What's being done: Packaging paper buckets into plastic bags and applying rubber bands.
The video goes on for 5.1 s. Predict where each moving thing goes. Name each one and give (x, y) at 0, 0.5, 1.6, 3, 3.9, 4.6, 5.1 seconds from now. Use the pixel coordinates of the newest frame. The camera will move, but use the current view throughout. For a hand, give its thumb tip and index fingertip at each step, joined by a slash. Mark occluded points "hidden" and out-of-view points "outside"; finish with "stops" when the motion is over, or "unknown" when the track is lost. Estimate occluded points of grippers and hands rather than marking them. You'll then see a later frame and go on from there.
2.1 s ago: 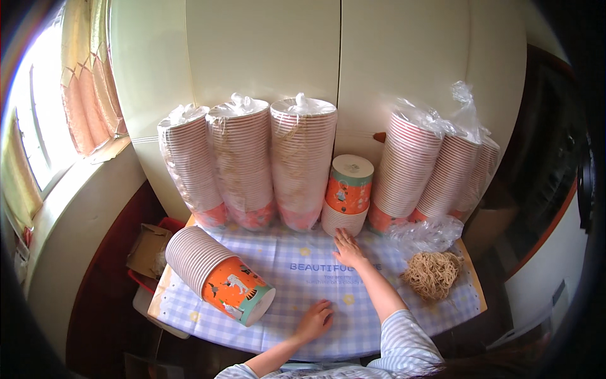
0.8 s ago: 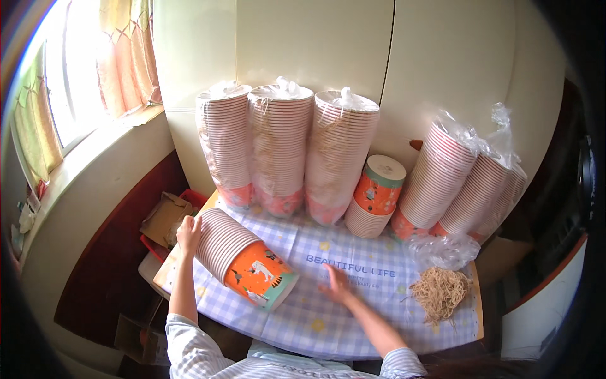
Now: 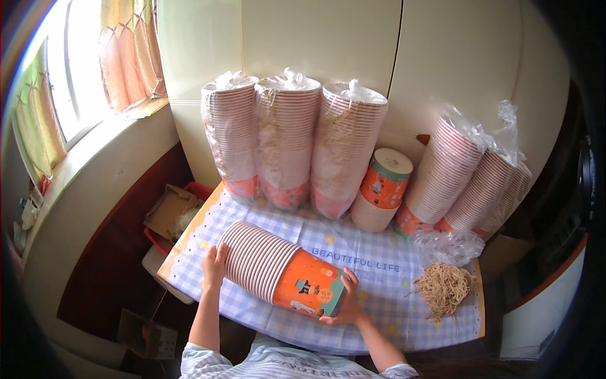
stack of orange paper buckets: (273, 269) (280, 249) (284, 201) (278, 201) (278, 201) (278, 201) (248, 195)
orange paper bucket: (310, 285) (335, 267) (390, 277) (340, 249) (336, 231) stops
orange paper bucket: hidden hidden (365, 257) (260, 271) (340, 288) (386, 276) (380, 280)
left hand: (223, 243)/(221, 256) (234, 223)/(243, 227) (254, 217)/(253, 216) (220, 279)/(223, 273) (315, 310)/(320, 300) (322, 245)/(319, 233) (287, 223)/(280, 210)
right hand: (319, 317)/(343, 275) (346, 317)/(366, 273) (413, 306)/(420, 271) (333, 250)/(348, 222) (382, 299)/(376, 290) (399, 308)/(402, 306) (398, 309)/(402, 306)

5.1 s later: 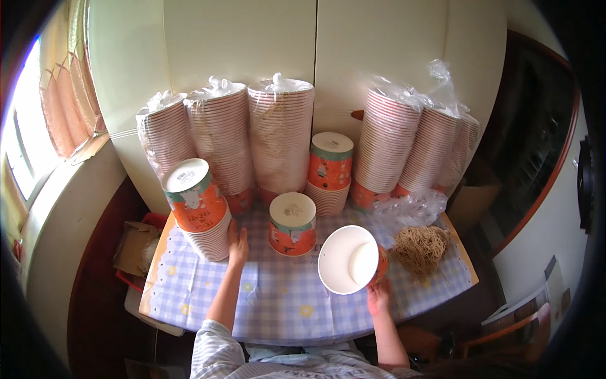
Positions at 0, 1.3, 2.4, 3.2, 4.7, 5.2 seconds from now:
stack of orange paper buckets: (200, 211) (187, 211) stops
orange paper bucket: (293, 224) (247, 222) stops
orange paper bucket: (352, 260) (318, 232) (299, 235) (302, 239) (291, 236) (291, 236)
tan rubber band: hidden hidden (387, 266) (349, 257) (310, 281) (311, 281)
left hand: (245, 229)/(235, 219) (277, 246)/(272, 236) (277, 254)/(275, 255) (273, 259)/(262, 249) (308, 281)/(309, 287) (310, 284)/(308, 288)
right hand: (380, 283)/(383, 279) (352, 239)/(348, 239) (391, 263)/(387, 260) (348, 258)/(350, 257) (313, 283)/(314, 280) (313, 282)/(313, 279)

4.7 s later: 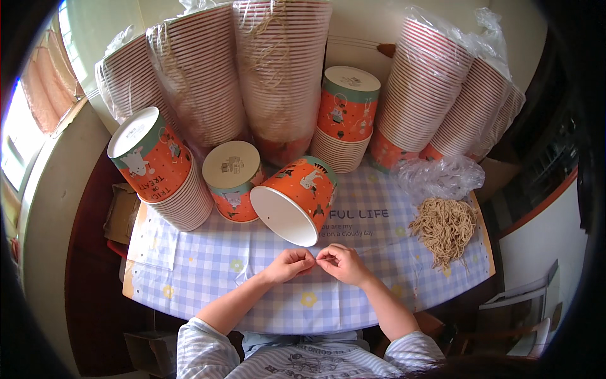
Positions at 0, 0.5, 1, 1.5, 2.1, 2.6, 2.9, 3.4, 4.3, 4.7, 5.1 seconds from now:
orange paper bucket: (294, 200) (294, 200) (294, 200) (294, 200) (293, 198) (294, 198) (293, 198) (293, 198) (292, 202) (296, 204) (281, 204)
tan rubber band: (315, 259) (316, 259) (316, 258) (326, 231) (316, 205) (311, 208) (310, 208) (308, 208) (309, 213) (308, 222) (306, 222)
left hand: (312, 259)/(313, 266) (315, 263)/(312, 267) (315, 262)/(311, 265) (311, 251)/(307, 251) (295, 215)/(298, 211) (300, 212)/(305, 208) (303, 214)/(308, 211) (302, 215)/(306, 208) (304, 217)/(306, 213) (298, 223)/(297, 218) (287, 231)/(288, 230)
right hand: (319, 262)/(319, 258) (319, 261)/(319, 256) (320, 261)/(319, 256) (332, 230)/(334, 229) (322, 205)/(323, 200) (318, 208)/(320, 204) (318, 209)/(320, 205) (316, 210)/(318, 206) (315, 212)/(317, 207) (319, 223)/(326, 208) (317, 206)/(324, 188)

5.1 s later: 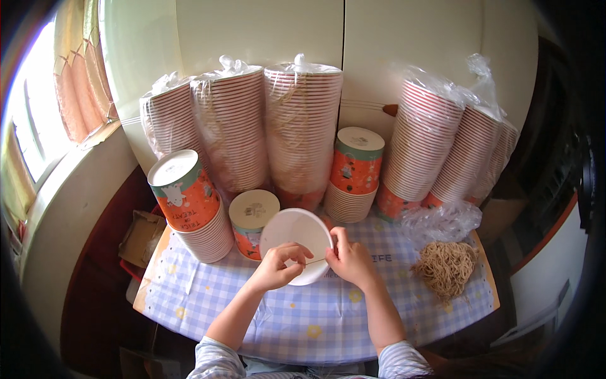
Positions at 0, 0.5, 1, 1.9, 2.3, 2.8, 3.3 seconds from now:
orange paper bucket: (296, 244) (279, 266) (289, 263) (277, 264) stops
tan rubber band: (316, 261) (311, 267) (323, 273) (312, 276) (318, 260) (324, 261) (325, 266)
left hand: (299, 267)/(301, 266) (304, 268)/(306, 270) (313, 270)/(316, 272) (310, 273)/(311, 274) (311, 269)/(311, 264) (313, 268)/(316, 262) (317, 275)/(317, 270)
right hand: (327, 248)/(333, 234) (320, 269)/(316, 260) (443, 370)/(415, 373) (419, 361)/(404, 360) (323, 281)/(325, 272) (332, 275)/(333, 271) (335, 261)/(331, 260)

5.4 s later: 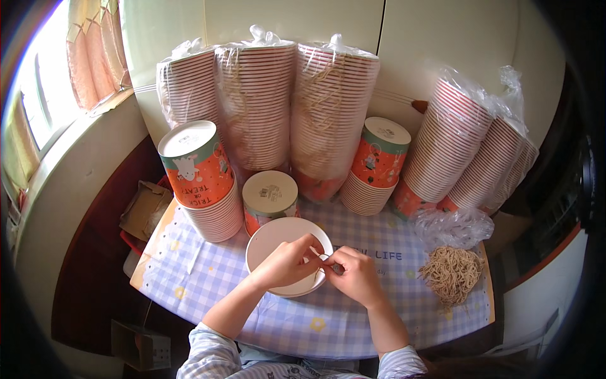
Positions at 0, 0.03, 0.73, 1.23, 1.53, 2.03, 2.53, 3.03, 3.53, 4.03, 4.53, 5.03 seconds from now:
left hand: (320, 263)/(318, 251) (320, 263)/(318, 252) (320, 270)/(314, 264) (316, 262)/(318, 259) (318, 264)/(320, 261) (323, 265)/(321, 257) (322, 266)/(325, 247) (323, 265)/(328, 247) (322, 265)/(328, 248) (331, 275)/(329, 268) (328, 267)/(325, 264) (326, 266)/(326, 262)
right hand: (325, 266)/(327, 261) (325, 266)/(328, 260) (330, 263)/(333, 258) (329, 264)/(332, 258) (328, 263)/(331, 258) (328, 265)/(332, 258) (329, 265)/(332, 259) (337, 266)/(335, 259) (329, 271)/(328, 264) (332, 264)/(335, 260) (335, 261)/(338, 258) (336, 261)/(340, 258)

